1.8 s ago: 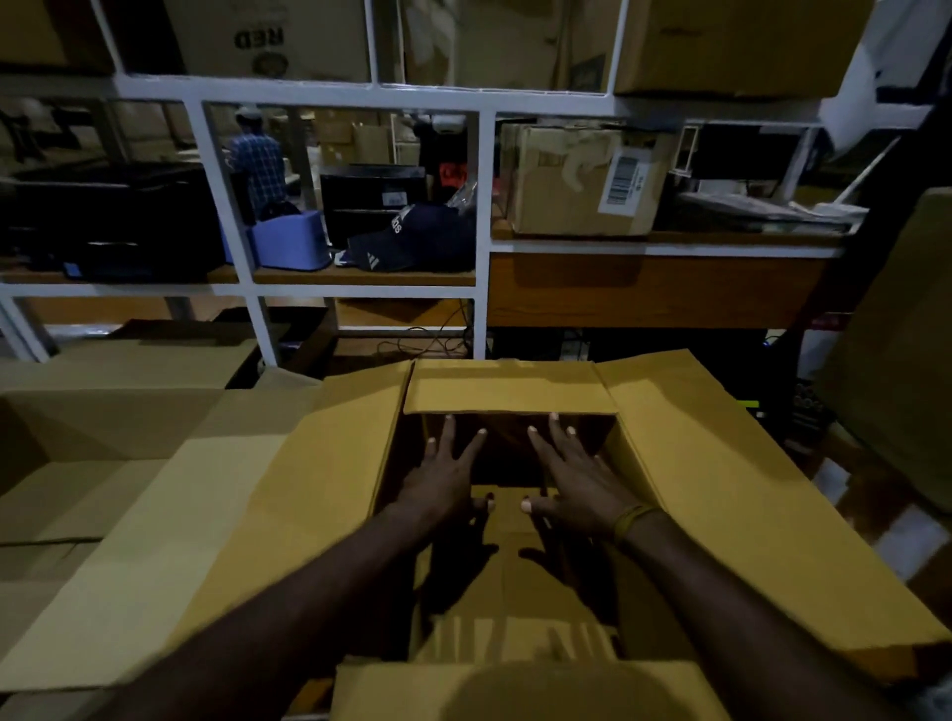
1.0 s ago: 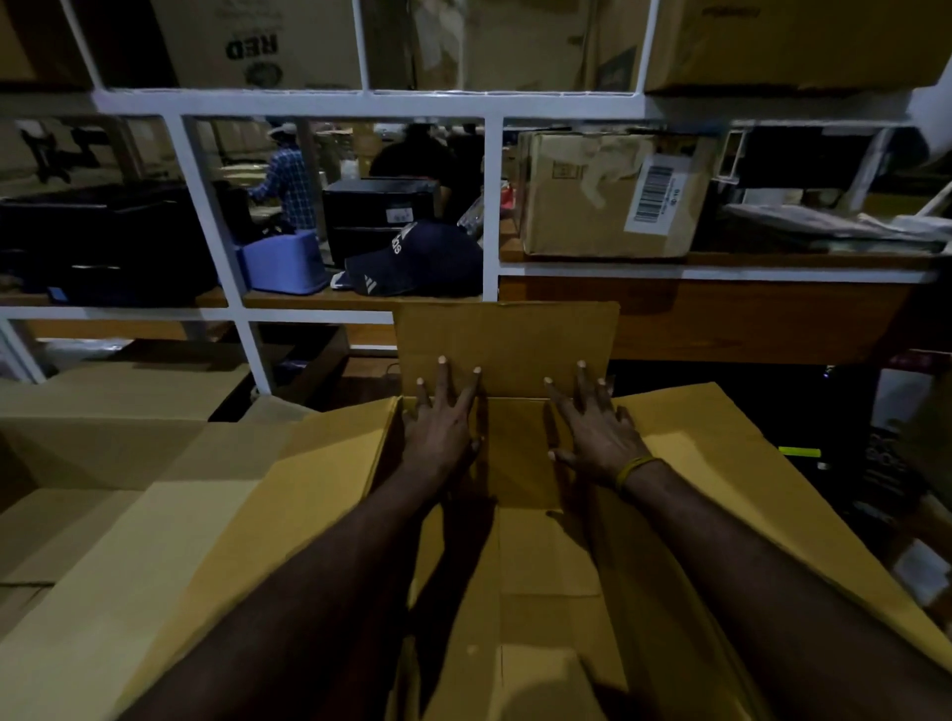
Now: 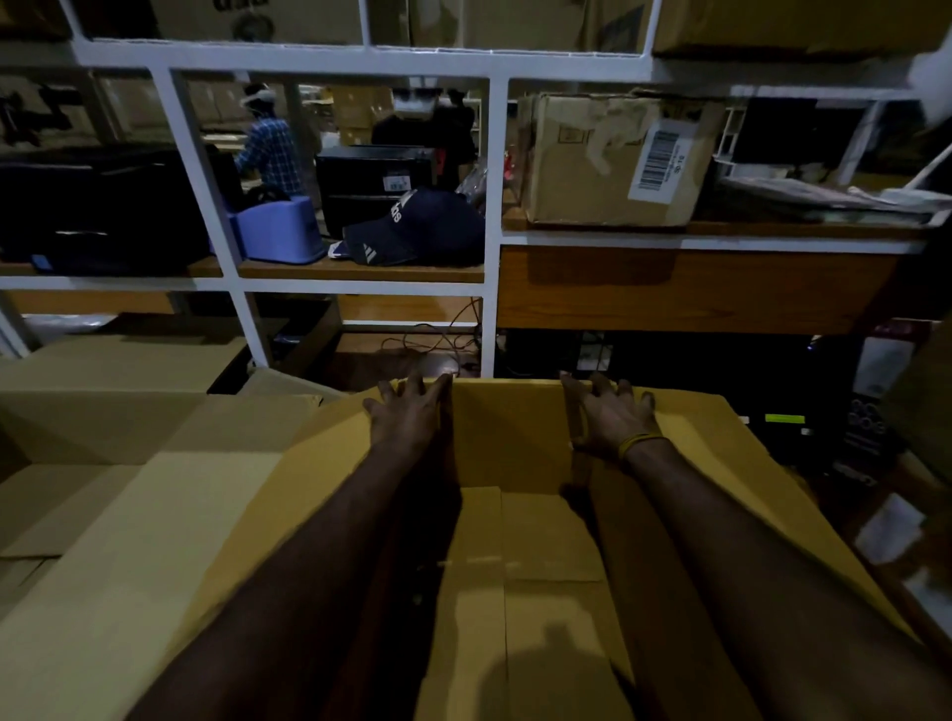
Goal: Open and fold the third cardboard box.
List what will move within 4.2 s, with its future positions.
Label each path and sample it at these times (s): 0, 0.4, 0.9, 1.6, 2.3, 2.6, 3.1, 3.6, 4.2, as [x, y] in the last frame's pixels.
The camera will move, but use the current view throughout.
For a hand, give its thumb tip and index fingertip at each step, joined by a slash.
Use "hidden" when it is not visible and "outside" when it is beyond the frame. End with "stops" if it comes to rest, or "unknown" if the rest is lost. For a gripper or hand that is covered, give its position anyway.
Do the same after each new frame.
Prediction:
yellow-brown cardboard box: [513, 538] [507, 562] [511, 591] outside outside outside hidden hidden hidden
left hand: [443, 420]/[443, 366] [454, 451]/[447, 375] [430, 503]/[423, 419] outside/[340, 692] outside outside outside unknown
right hand: [571, 444]/[570, 369] [569, 455]/[575, 380] [614, 523]/[629, 445] outside outside outside outside unknown

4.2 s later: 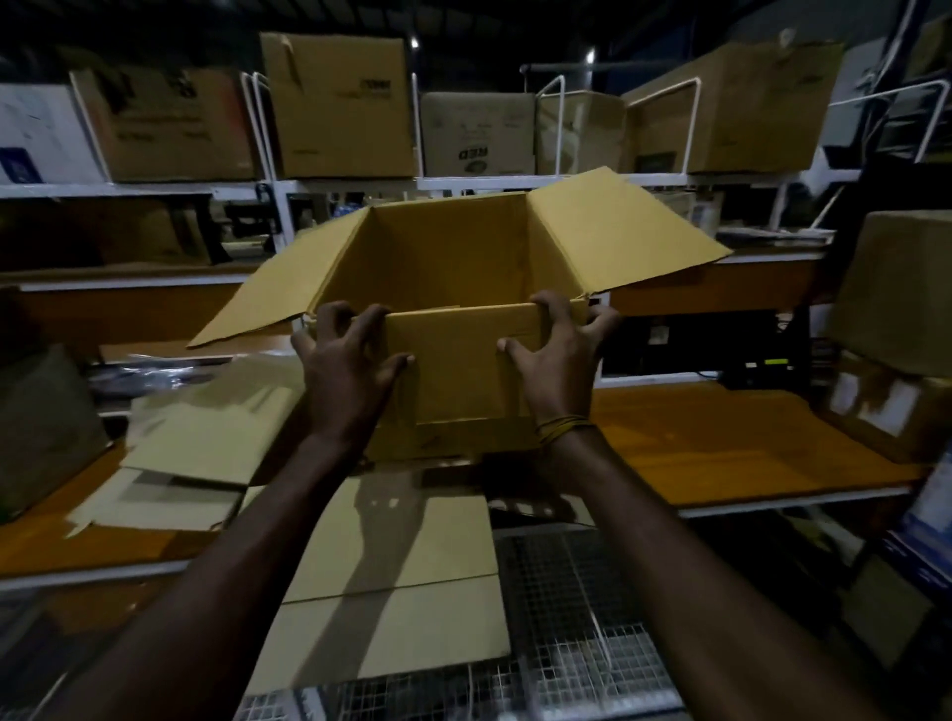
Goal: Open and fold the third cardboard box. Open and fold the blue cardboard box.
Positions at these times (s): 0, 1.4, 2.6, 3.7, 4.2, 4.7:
yellow-brown cardboard box: [454, 312] [370, 426] [367, 427] [436, 408] [436, 408] hidden
left hand: [405, 357]/[378, 311] [335, 467]/[310, 454] [334, 483]/[308, 433] [729, 446]/[730, 411] [874, 473]/[878, 437] outside
right hand: [506, 340]/[534, 297] [409, 456]/[435, 430] [411, 477]/[436, 420] [764, 459]/[775, 426] [914, 488]/[928, 459] outside

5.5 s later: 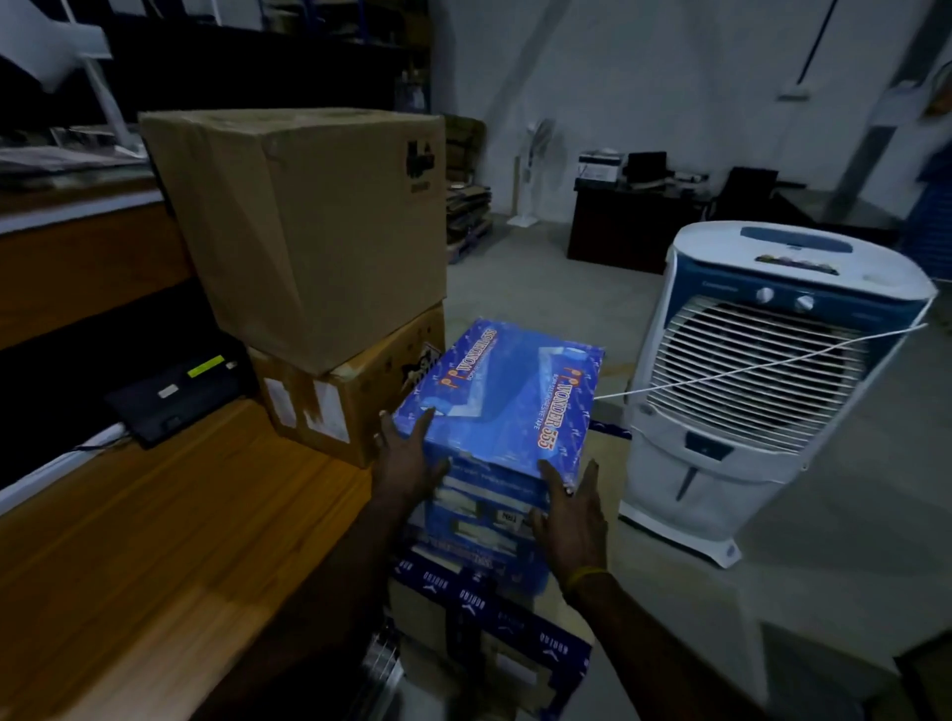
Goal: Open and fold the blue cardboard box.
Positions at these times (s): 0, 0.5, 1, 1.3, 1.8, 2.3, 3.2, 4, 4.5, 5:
blue printed cardboard box: [501, 439] [537, 444] [529, 445] [525, 461] [516, 522] [502, 516] [536, 444] [518, 473] [352, 605] outside
left hand: [452, 458]/[430, 409] [496, 482]/[474, 455] [507, 500]/[455, 482] [497, 524]/[454, 506] [480, 664]/[428, 630] [458, 697]/[441, 665] [506, 602]/[461, 548] [465, 518]/[438, 482] unknown
right hand: [537, 507]/[549, 461] [628, 485]/[644, 457] [600, 523]/[622, 502] [606, 534]/[626, 516] [611, 672]/[632, 637] [585, 700]/[606, 658] [621, 608]/[658, 549] [606, 518]/[636, 488] outside unknown

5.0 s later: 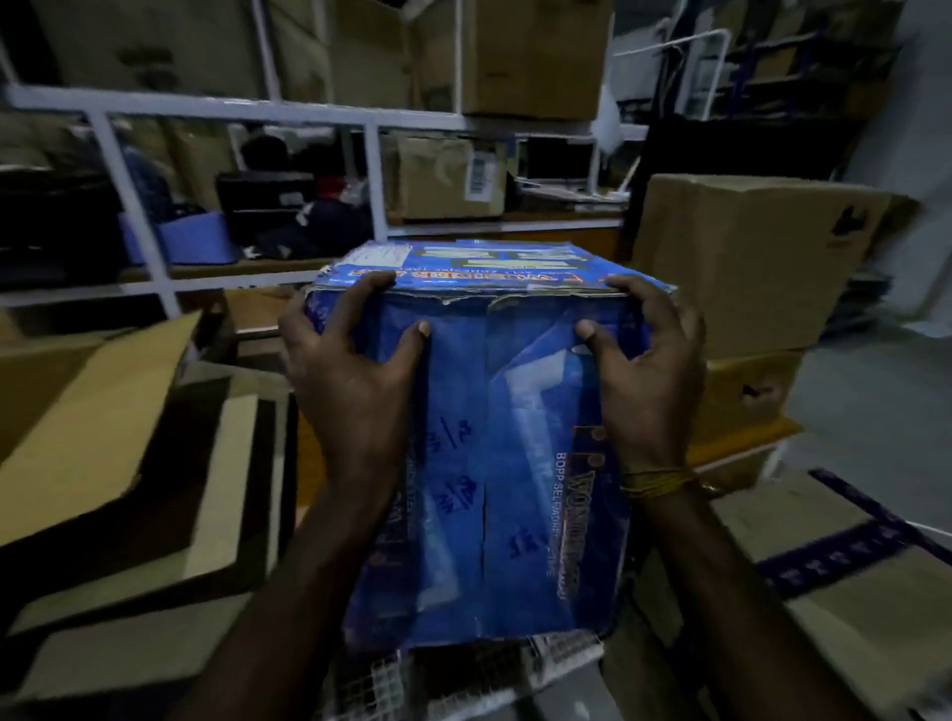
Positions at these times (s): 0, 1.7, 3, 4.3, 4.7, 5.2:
blue printed cardboard box: [491, 431] [443, 413] stops
left hand: [418, 321]/[382, 273] [402, 377]/[394, 377] [443, 372]/[442, 364] [533, 367]/[550, 344] [526, 366]/[545, 352] [466, 388]/[452, 373]
right hand: [575, 321]/[600, 276] [466, 363]/[467, 351] [451, 393]/[468, 364] [562, 377]/[591, 334] [556, 380]/[562, 403] [463, 393]/[447, 368]

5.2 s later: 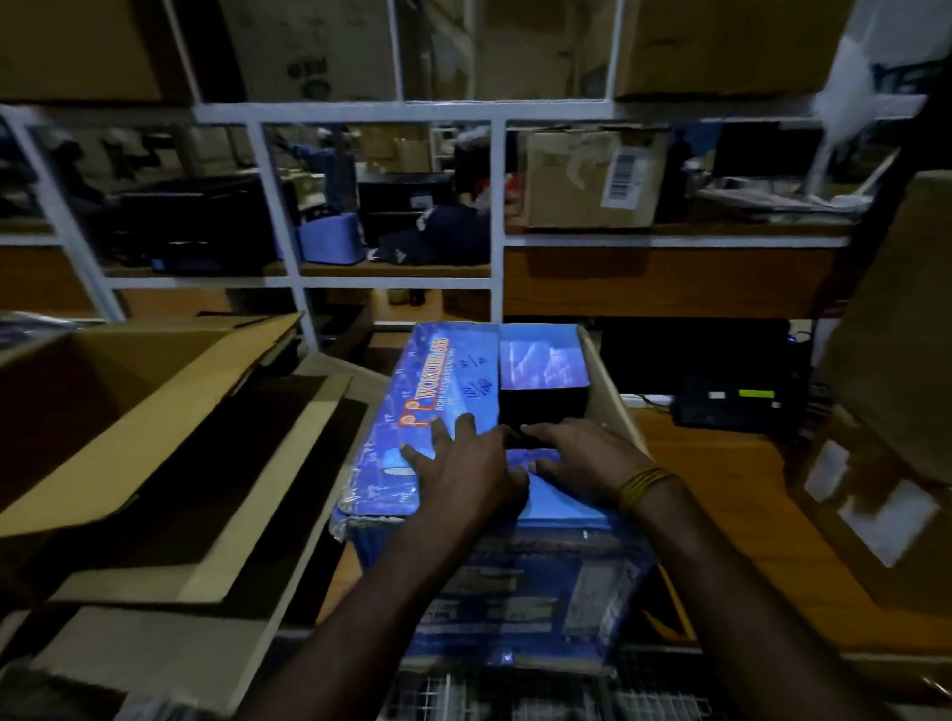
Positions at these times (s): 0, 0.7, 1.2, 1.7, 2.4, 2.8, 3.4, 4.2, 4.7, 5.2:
blue printed cardboard box: [498, 483] [522, 477] [502, 460] [500, 478] [482, 493] [441, 506] [433, 533] [468, 500] [486, 509] [498, 477]
left hand: [520, 466]/[511, 438] [406, 358]/[418, 325] [274, 402]/[253, 381] [386, 460]/[368, 430] [422, 420]/[423, 351] [412, 424]/[410, 451] [419, 614]/[454, 553] [425, 557]/[446, 501] [469, 484]/[465, 423] [465, 413]/[474, 387]
right hand: [524, 465]/[517, 424] [415, 375]/[428, 286] [334, 431]/[321, 378] [380, 449]/[380, 403] [463, 408]/[472, 359] [484, 396]/[510, 427] [475, 570]/[490, 537] [501, 580]/[508, 504] [485, 468]/[498, 406] [548, 438]/[527, 383]

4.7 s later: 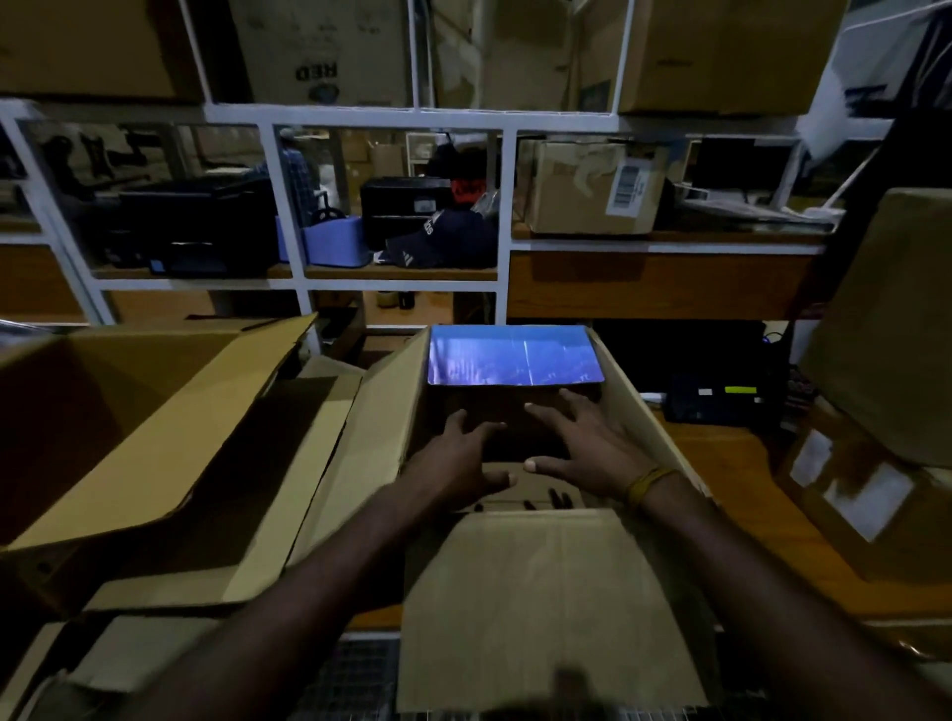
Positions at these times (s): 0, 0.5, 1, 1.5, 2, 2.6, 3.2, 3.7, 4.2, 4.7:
blue printed cardboard box: [528, 498] [526, 470] [535, 430] [532, 431] [535, 445] [533, 479] [543, 514] [555, 493] [569, 477] [110, 625]
left hand: [512, 475]/[502, 417] [491, 409]/[496, 385] [515, 343]/[505, 281] [484, 359]/[481, 309] [477, 372]/[463, 326] [488, 442]/[456, 392] [511, 567]/[465, 493] [513, 551]/[489, 501] [513, 512]/[489, 467] [97, 564]/[35, 462]
right hand: [524, 460]/[530, 401] [570, 432]/[547, 380] [541, 349]/[534, 286] [558, 349]/[546, 307] [553, 359]/[557, 323] [587, 446]/[605, 404] [606, 573]/[650, 511] [606, 557]/[647, 505] [621, 524]/[669, 475] [413, 671]/[554, 632]

